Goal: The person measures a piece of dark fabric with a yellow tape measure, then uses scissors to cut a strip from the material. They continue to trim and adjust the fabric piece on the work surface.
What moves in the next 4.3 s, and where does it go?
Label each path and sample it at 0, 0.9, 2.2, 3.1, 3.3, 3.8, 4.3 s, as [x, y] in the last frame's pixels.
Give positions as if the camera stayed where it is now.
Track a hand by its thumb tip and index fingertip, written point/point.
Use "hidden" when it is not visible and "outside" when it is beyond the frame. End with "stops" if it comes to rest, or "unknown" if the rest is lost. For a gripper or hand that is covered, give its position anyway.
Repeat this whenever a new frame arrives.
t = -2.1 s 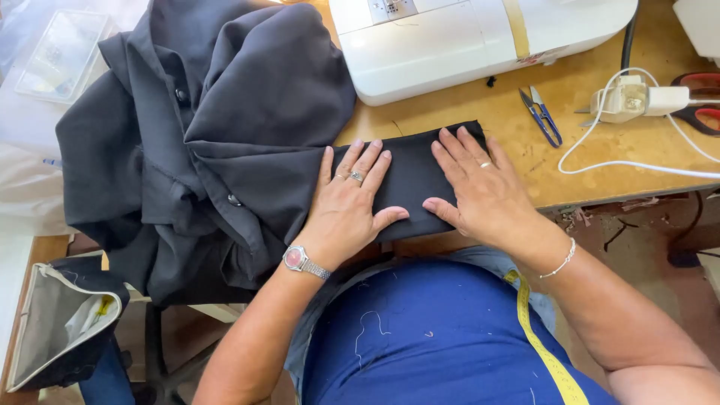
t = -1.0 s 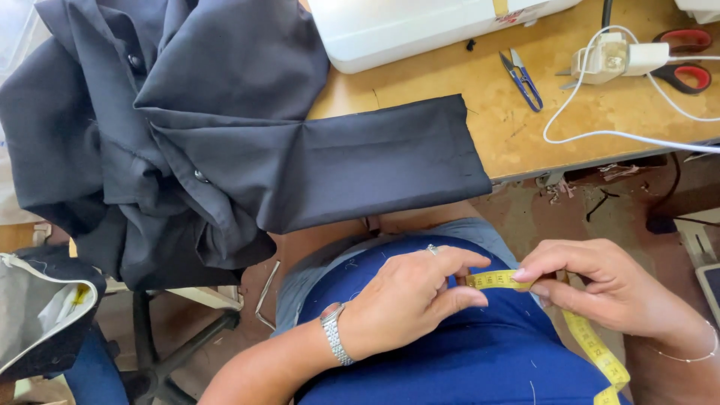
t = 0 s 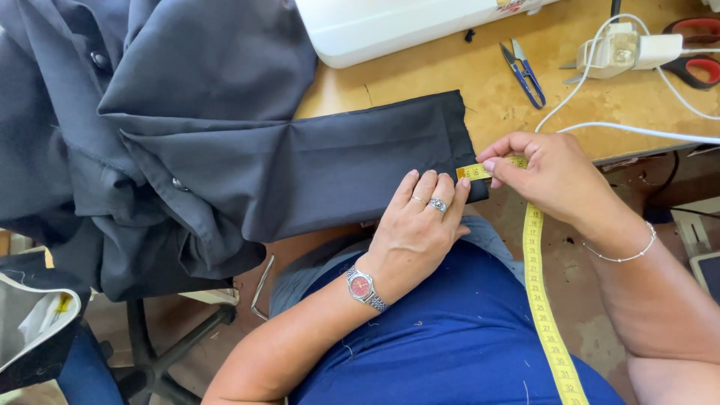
right hand: [487, 164]/[482, 165] [498, 161]/[525, 183] [504, 172]/[486, 158] stops

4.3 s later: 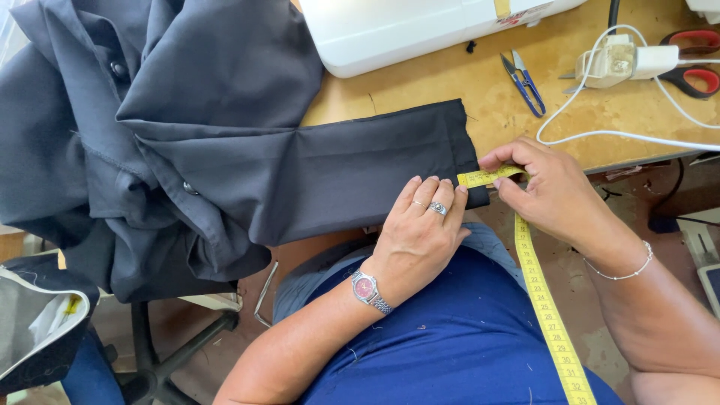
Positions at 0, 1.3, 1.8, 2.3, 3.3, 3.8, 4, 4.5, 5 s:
yellow tape measure: [536, 281] [525, 288] [521, 312] [527, 325] [537, 327] [531, 327] [534, 323] [541, 343] [528, 310]
left hand: [465, 231]/[463, 186] [466, 196]/[457, 186] [433, 176]/[429, 130] [440, 188]/[444, 146] [417, 170]/[416, 179] [433, 186]/[448, 163] [466, 205]/[478, 168] [496, 251]/[497, 248] [481, 278]/[471, 279]
right hand: [502, 180]/[486, 167] [529, 206]/[505, 195] [521, 242]/[500, 241] [506, 255]/[486, 263] [483, 220]/[475, 194] [485, 224]/[479, 198] [500, 230]/[485, 228] [530, 276]/[529, 293] [634, 198]/[622, 198]

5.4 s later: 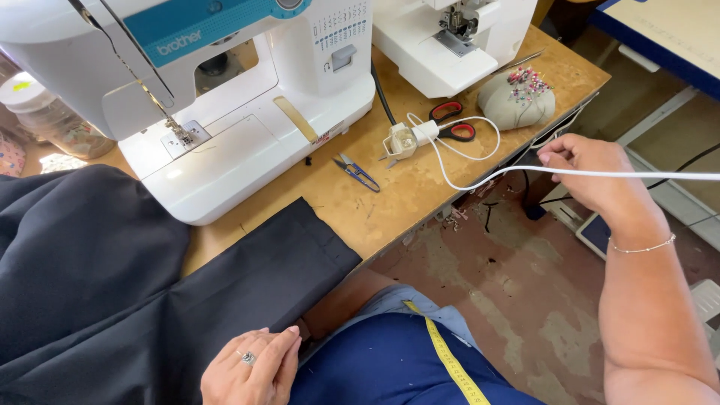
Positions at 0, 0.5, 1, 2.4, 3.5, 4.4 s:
left hand: [294, 332]/[293, 337] [289, 342]/[288, 347] [293, 347]/[292, 350] [407, 161]/[393, 127] [418, 154]/[429, 123] [390, 144]/[426, 119]
right hand: [546, 155]/[541, 165] [517, 156]/[505, 151] [461, 131]/[447, 117] [432, 142]/[431, 124] [431, 140]/[437, 115] [464, 144]/[452, 126]

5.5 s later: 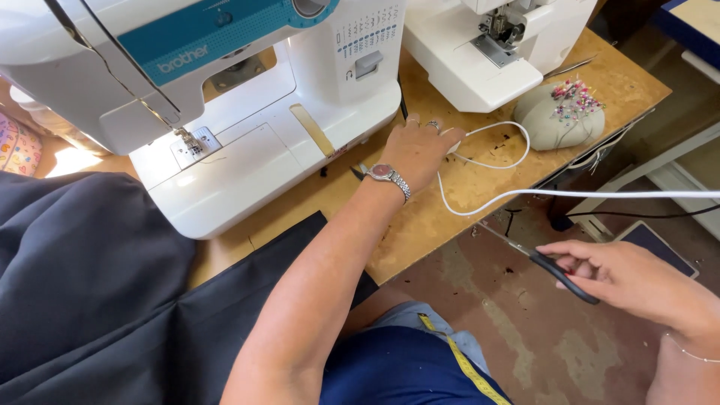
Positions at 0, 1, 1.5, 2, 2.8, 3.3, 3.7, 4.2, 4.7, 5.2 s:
dark fabric jacket: [107, 321] [107, 321] [107, 321] [107, 321] [107, 321] [107, 321] [67, 341] [76, 346] [70, 352] [70, 352]
scissors with red and black handles: [538, 258] [513, 271] [506, 279] [486, 299] [422, 315] [423, 316] [422, 316] [427, 310] [420, 316] [413, 305]
white plug adapter with charger and cable: [453, 146] [455, 137] [456, 139] [435, 142] stops
left hand: [416, 152]/[458, 138] [422, 148]/[465, 133] [419, 148]/[464, 118] [377, 166]/[417, 117] [346, 350]/[332, 286] [321, 299]/[331, 279] [248, 267]/[263, 284] [377, 290]/[344, 247] [358, 292]/[355, 276] [357, 294]/[360, 286]
right hand: [567, 276]/[539, 252] [549, 289]/[518, 267] [537, 294]/[509, 275] [515, 307]/[481, 293] [436, 371]/[412, 339] [434, 368]/[415, 336] [434, 370]/[413, 336] [441, 357]/[424, 334] [426, 359]/[414, 339] [413, 343]/[413, 332]

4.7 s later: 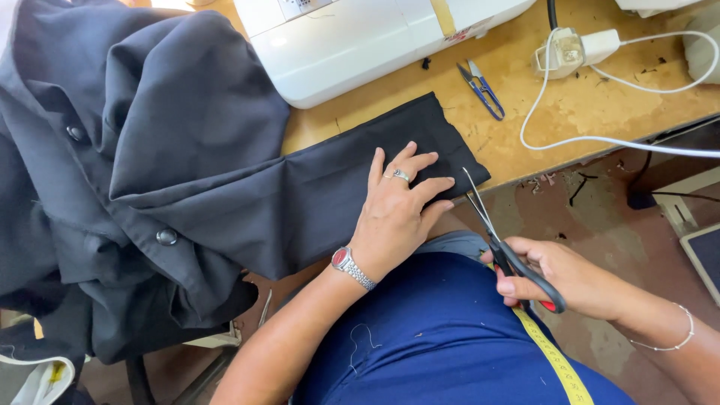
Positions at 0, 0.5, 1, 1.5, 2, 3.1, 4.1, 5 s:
scissors with red and black handles: [498, 244] [494, 232] [491, 230] [498, 237] [493, 234] [487, 225] [485, 207] [479, 189]
left hand: [446, 202]/[449, 185] [445, 205]/[452, 197] [445, 205]/[454, 197] [445, 207]/[453, 196] [443, 209]/[453, 198] [415, 145]/[414, 133] [433, 159]/[400, 161] [440, 163]/[391, 156]
right hand: [497, 285]/[484, 265] [487, 268]/[486, 258] [479, 264]/[483, 258] [488, 274]/[497, 270] [478, 263]/[495, 270] [475, 259]/[489, 237] [470, 254]/[488, 202] [461, 237]/[489, 186]

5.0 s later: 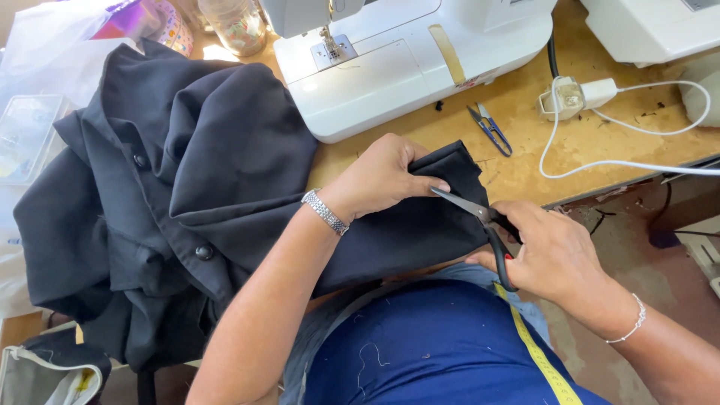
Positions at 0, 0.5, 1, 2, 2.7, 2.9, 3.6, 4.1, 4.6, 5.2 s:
dark fabric jacket: [212, 208] [212, 208] [210, 208] [211, 207] [172, 225] [155, 217] [157, 212] [159, 207] [161, 212] [162, 185]
scissors with red and black handles: [488, 216] [481, 213] [481, 215] [466, 205] [456, 211] [449, 200] [434, 195] [430, 182] [395, 189] [394, 196]
left hand: [450, 190]/[405, 183] [452, 195]/[430, 196] [436, 178]/[419, 189] [445, 194]/[451, 185] [411, 254]/[384, 206] [319, 231]/[234, 177] unknown
right hand: [471, 261]/[498, 213] [465, 258]/[490, 221] [466, 256]/[489, 218] [449, 256]/[473, 209] [473, 267]/[467, 194] [480, 243]/[474, 180] [463, 230]/[459, 178] [460, 219]/[458, 170] [439, 203]/[430, 186] [274, 283]/[267, 206]

